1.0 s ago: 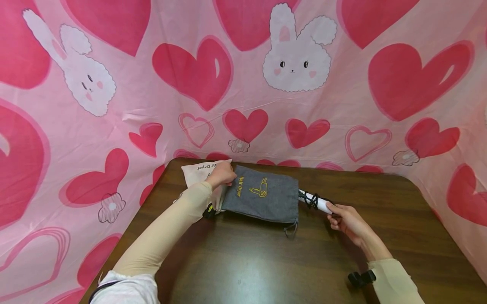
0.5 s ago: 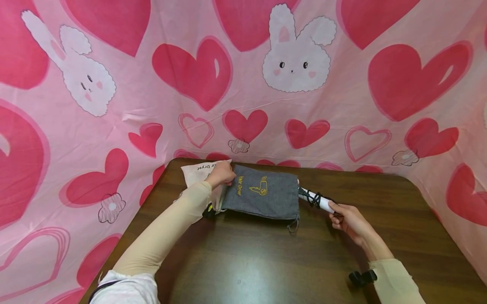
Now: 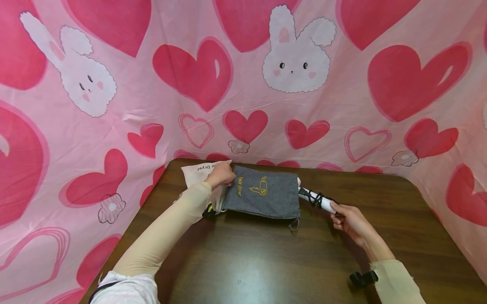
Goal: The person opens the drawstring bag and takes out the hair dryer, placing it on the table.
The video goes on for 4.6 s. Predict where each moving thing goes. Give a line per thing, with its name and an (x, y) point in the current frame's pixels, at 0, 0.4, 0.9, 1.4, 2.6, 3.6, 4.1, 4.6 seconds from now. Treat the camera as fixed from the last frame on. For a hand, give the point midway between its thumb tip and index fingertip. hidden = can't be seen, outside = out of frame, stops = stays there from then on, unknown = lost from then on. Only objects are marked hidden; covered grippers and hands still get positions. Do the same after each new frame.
white hair dryer: (306, 194) (306, 193) (305, 193) (307, 191) (312, 188) (317, 187) (321, 187) (326, 187)
right hand: (333, 208) (333, 207) (334, 208) (336, 208) (341, 206) (345, 207) (350, 207) (353, 207)

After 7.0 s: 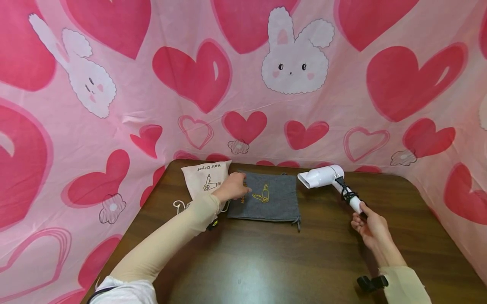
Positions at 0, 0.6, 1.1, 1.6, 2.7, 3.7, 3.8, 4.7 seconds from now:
left hand: (249, 185) (257, 199) (261, 209) (264, 214) (267, 209) stops
right hand: (362, 207) (357, 207) (350, 209) (347, 213) (343, 217) (344, 220) (345, 219) (345, 223)

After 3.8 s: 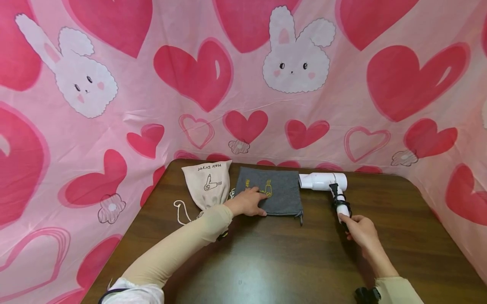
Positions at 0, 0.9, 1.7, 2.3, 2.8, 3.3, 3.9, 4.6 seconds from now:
left hand: (268, 207) (268, 206) (268, 204) (268, 201) (270, 201) (267, 200) (255, 208) (246, 211)
right hand: (347, 219) (347, 223) (350, 220) (351, 214) (342, 209) (324, 209) (311, 211) (302, 213)

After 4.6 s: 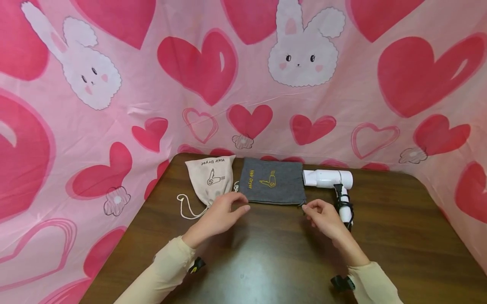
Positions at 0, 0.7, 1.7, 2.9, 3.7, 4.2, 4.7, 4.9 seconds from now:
left hand: (249, 208) (237, 207) (214, 205) (204, 200) (209, 205) stops
right hand: (306, 210) (298, 211) (288, 209) (271, 208) (266, 208) (266, 212) (262, 213) (261, 214)

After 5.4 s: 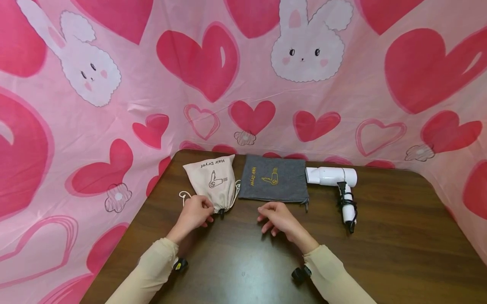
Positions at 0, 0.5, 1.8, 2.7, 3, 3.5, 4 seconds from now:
beige drawstring bag: (213, 181) (213, 183) (213, 184) (211, 191) stops
left hand: (212, 212) (212, 215) (207, 215) (210, 228) (212, 227) stops
right hand: (258, 213) (252, 215) (237, 214) (231, 216) stops

